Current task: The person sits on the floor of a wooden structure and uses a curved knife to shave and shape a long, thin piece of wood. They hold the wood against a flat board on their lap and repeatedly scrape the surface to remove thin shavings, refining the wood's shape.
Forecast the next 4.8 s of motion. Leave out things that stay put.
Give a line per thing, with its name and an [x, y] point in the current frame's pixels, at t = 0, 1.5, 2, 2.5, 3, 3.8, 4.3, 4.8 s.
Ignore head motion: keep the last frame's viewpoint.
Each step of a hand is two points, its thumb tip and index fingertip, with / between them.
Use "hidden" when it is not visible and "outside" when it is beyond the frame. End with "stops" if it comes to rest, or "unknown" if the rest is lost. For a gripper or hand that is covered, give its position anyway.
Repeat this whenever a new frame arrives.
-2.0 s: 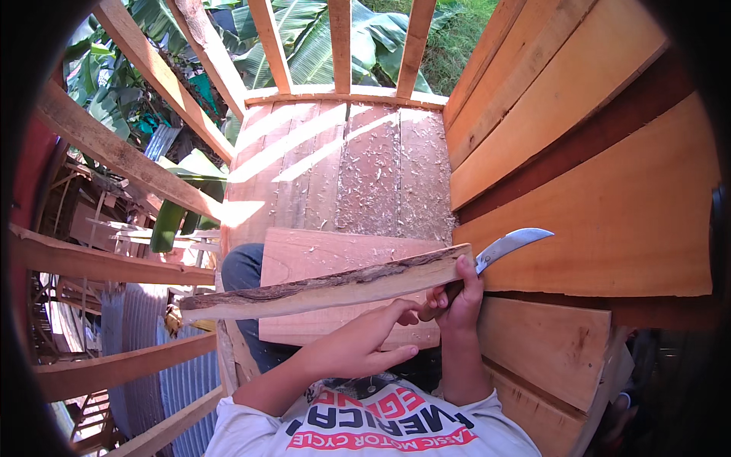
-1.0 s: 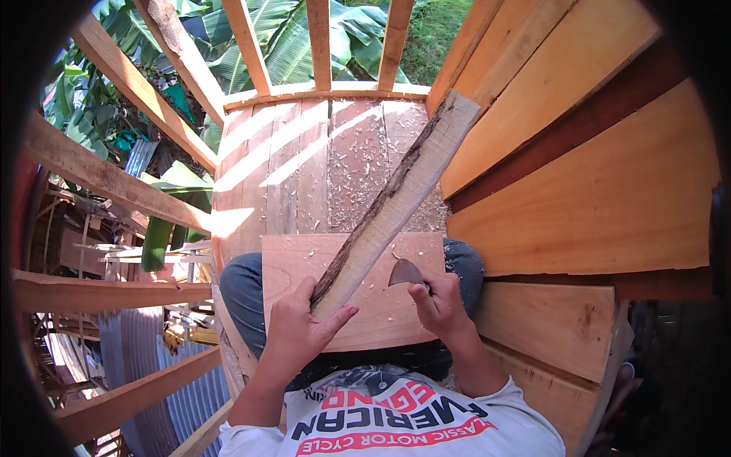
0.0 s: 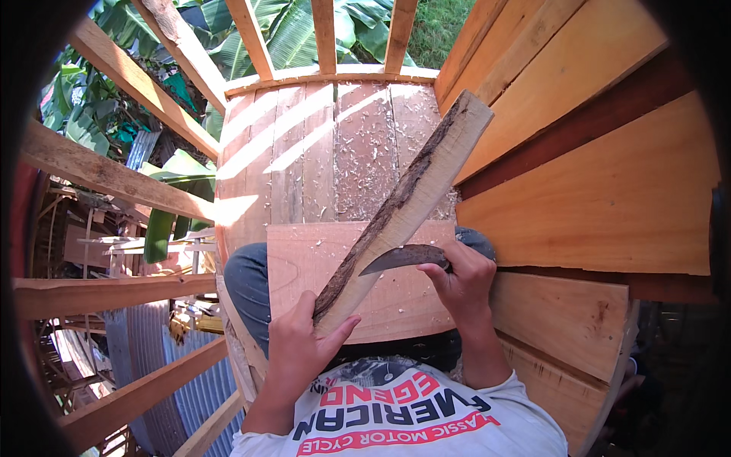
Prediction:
long wood piece with bark edge: [402, 211] [379, 222] [366, 226] [385, 232] [388, 231] [381, 233] [399, 225] [414, 223]
curved knife: [420, 255] [402, 261] [391, 269] [431, 226] [407, 259] [398, 253] [391, 286] [404, 282]
left hand: [357, 318]/[320, 314] [344, 330]/[311, 324] [336, 334]/[307, 330] [352, 340]/[326, 333] [355, 338]/[333, 326] [354, 342]/[337, 327] [357, 336]/[343, 318] [364, 337]/[351, 318]
right hand: [412, 264]/[448, 266] [399, 267]/[434, 269] [393, 274]/[419, 277] [413, 253]/[434, 264] [402, 268]/[425, 272] [397, 264]/[413, 265] [409, 265]/[426, 266] [417, 265]/[441, 266]

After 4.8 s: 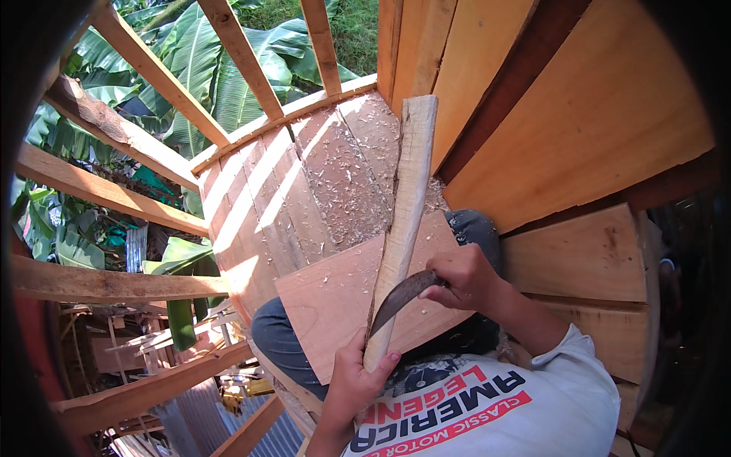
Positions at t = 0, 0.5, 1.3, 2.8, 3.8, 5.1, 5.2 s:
long wood piece with bark edge: [403, 228] [405, 227] [403, 230] [367, 217] [364, 228] [323, 266] [313, 269]
curved knife: [413, 287] [416, 284] [401, 299] [379, 180] [376, 187] [361, 164] [347, 176]
left hand: [397, 350]/[380, 336] [399, 346]/[383, 332] [397, 343]/[380, 333] [380, 326]/[372, 313] [375, 319]/[367, 304] [357, 382]/[343, 371] [354, 385]/[339, 374]
right hand: [419, 267]/[443, 258] [423, 267]/[444, 261] [405, 283]/[427, 267] [374, 204]/[400, 206] [365, 174]/[389, 181] [365, 198]/[375, 202] [359, 196]/[369, 198]

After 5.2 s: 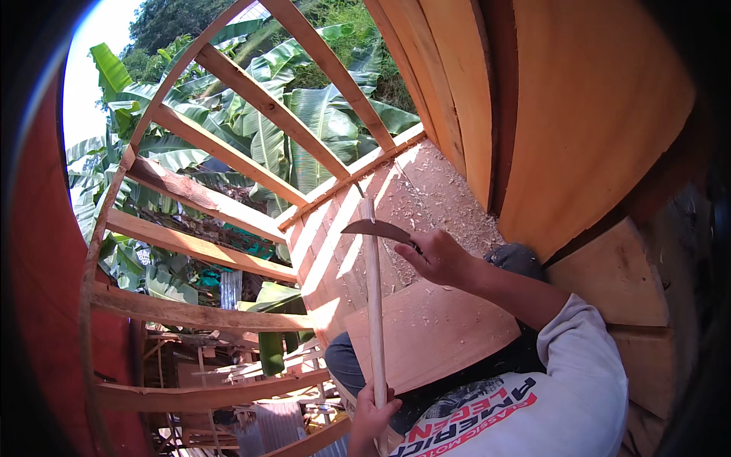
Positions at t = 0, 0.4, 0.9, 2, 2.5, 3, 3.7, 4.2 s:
long wood piece with bark edge: [375, 306] [378, 302] [386, 304] [405, 315] [395, 316] [390, 246] [400, 227] [427, 341]
curved knife: [389, 232] [386, 221] [388, 267] [430, 241] [457, 196] [469, 278] [460, 294] [473, 306]
left hand: [401, 402]/[390, 392] [402, 405]/[387, 395] [408, 402]/[396, 389] [409, 411]/[399, 396] [401, 411]/[397, 392] [416, 341]/[393, 332] [428, 329]/[401, 316] [424, 416]/[412, 412]
right hand: [398, 248]/[413, 247] [392, 252]/[408, 247] [393, 245]/[409, 244] [441, 276]/[449, 278] [454, 237]/[458, 246] [464, 304]/[481, 313] [465, 315]/[473, 331] [478, 318]/[494, 319]

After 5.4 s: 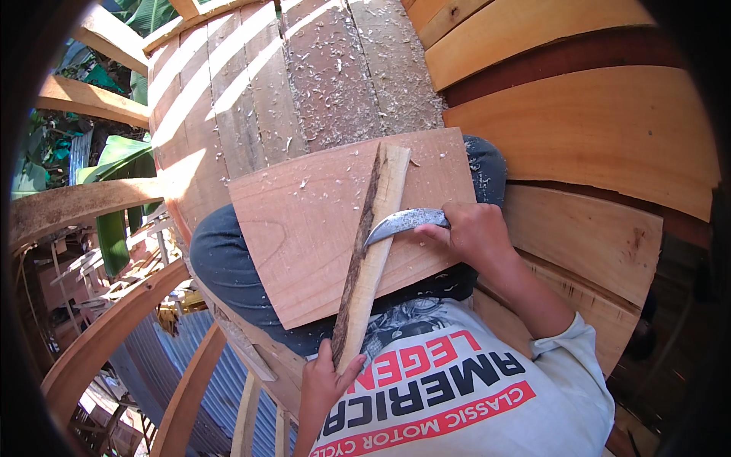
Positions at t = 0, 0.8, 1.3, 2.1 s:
curved knife: [418, 218] [449, 152] [415, 220] [414, 215]
right hand: [422, 221]/[455, 218] [449, 166]/[480, 179] [414, 234]/[451, 226] [414, 228]/[453, 216]

